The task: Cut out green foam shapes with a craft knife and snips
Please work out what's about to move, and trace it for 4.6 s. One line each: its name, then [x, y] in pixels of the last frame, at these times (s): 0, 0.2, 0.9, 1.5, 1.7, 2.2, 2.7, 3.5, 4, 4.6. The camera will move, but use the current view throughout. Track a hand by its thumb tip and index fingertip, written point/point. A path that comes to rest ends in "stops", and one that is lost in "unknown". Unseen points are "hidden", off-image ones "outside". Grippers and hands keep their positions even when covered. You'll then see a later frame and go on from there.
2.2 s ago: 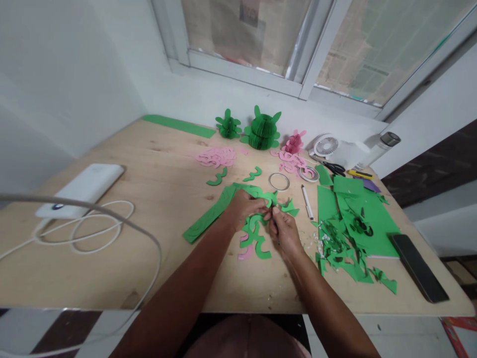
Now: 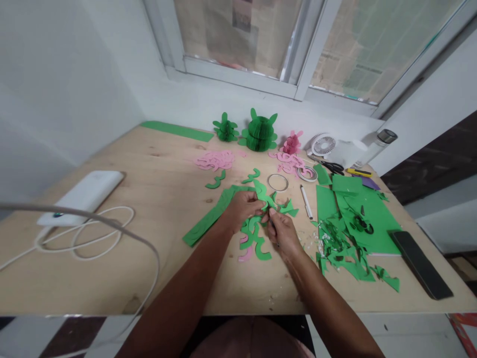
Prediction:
wavy green foam piece: [263, 195] [263, 195] [266, 195] [268, 195] [269, 194] [270, 196] [271, 196] stops

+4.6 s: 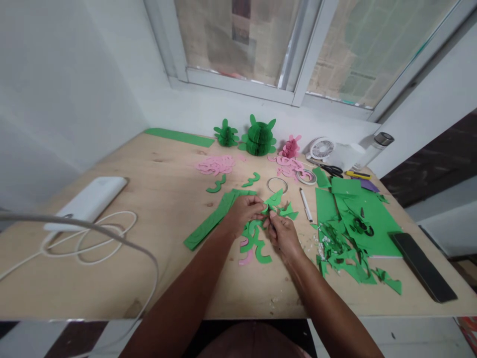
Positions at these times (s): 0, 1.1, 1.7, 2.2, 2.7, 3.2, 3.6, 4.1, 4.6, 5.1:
black snips: [269, 219] [270, 222] [270, 222] [275, 218] [294, 211] [292, 214] [286, 216] [282, 217] [291, 212] [273, 216]
wavy green foam piece: [272, 202] [271, 207] [271, 207] [271, 207] [276, 211] [274, 212] [271, 216] [266, 221] [272, 196] [271, 193]
left hand: [270, 207]/[263, 210] [269, 208]/[264, 211] [268, 210]/[265, 213] [273, 211]/[266, 210] [278, 217]/[272, 215] [271, 209]/[271, 206] [275, 211]/[278, 209] [276, 208]/[267, 211] [263, 200]/[255, 199] [263, 201]/[254, 199]
right hand: [271, 211]/[266, 227] [270, 211]/[265, 228] [270, 211]/[266, 228] [276, 209]/[268, 224] [282, 208]/[285, 215] [282, 210]/[284, 215] [276, 213]/[282, 221] [271, 216]/[274, 220] [284, 206]/[279, 210] [276, 209]/[264, 221]

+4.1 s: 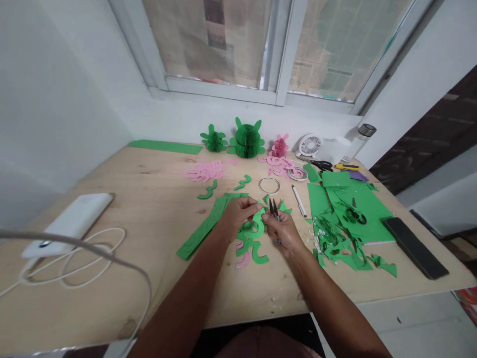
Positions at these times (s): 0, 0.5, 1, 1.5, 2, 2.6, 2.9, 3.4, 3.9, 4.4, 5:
black snips: [274, 214] [283, 208] [265, 214] stops
wavy green foam piece: [259, 220] [263, 194] [261, 192] [265, 194] [267, 199] stops
left hand: [266, 206]/[259, 210] [254, 200]/[246, 200] [254, 201]/[245, 199] [259, 202]/[251, 201] [261, 204]/[254, 204] [262, 203]/[255, 204] [262, 204]/[255, 205] [262, 204]/[255, 205] [263, 203]/[255, 203] [261, 204]/[253, 197] [262, 203]/[254, 198]
right hand: [263, 214]/[267, 218] [275, 203]/[271, 208] [267, 207]/[257, 220] [266, 207]/[263, 225] [267, 206]/[259, 219] [267, 205]/[260, 219] stops

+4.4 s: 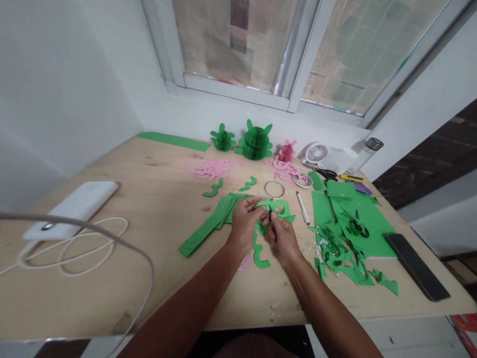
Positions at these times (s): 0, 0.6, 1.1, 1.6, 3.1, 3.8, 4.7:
left hand: [268, 208]/[260, 200] [269, 207]/[261, 201] [270, 209]/[264, 211] [266, 208]/[260, 210] [265, 208]/[260, 212] stops

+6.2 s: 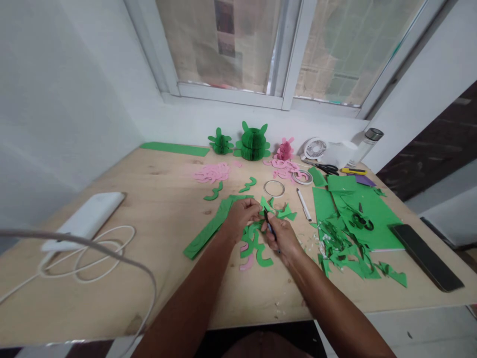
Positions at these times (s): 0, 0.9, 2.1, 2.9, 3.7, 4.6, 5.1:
black snips: [268, 223] [268, 223] [269, 224] [269, 224] [273, 221] [283, 212] [286, 212]
left hand: [263, 209]/[260, 211] [264, 209]/[260, 213] [264, 212]/[261, 214] [263, 213]/[261, 216] [266, 211]/[261, 211] [267, 208]/[258, 203] [262, 205]/[259, 201]
right hand: [268, 211]/[263, 229] [269, 211]/[264, 228] [267, 212]/[264, 229] [266, 213]/[264, 229] [273, 209]/[265, 226] [269, 214]/[274, 219] [273, 212]/[278, 217]

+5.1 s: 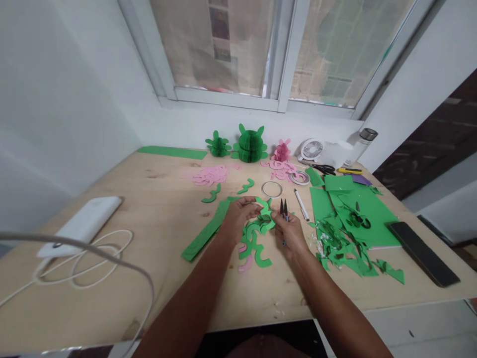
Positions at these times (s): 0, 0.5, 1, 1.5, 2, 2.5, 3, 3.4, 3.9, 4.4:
black snips: [284, 212] [281, 213] [285, 209] [290, 206] [289, 207] [289, 208] [283, 209] [287, 209] [281, 218] [268, 226]
wavy green foam piece: [263, 208] [261, 207] [241, 192] [246, 190] [246, 190] [246, 190] hidden hidden hidden hidden
rectangular green foam strip: [200, 242] [200, 242] [200, 242] [200, 242] [206, 239] [184, 250] [257, 204] [260, 201] [250, 201] [245, 201]
left hand: [260, 205]/[257, 201] [256, 199]/[251, 204] [234, 194]/[232, 190] [211, 228]/[205, 223] [200, 243]/[199, 238] [192, 248]/[192, 247] [260, 202]/[252, 203] [270, 209]/[262, 211] [262, 204]/[256, 210] [257, 203]/[255, 208]
right hand: [270, 211]/[275, 216] [267, 214]/[274, 219] [277, 213]/[280, 218] [282, 208]/[281, 209] [281, 209]/[279, 209] [280, 209]/[278, 210] [278, 209]/[279, 224] [275, 210]/[276, 213] [283, 204]/[272, 211] [269, 210]/[261, 221]

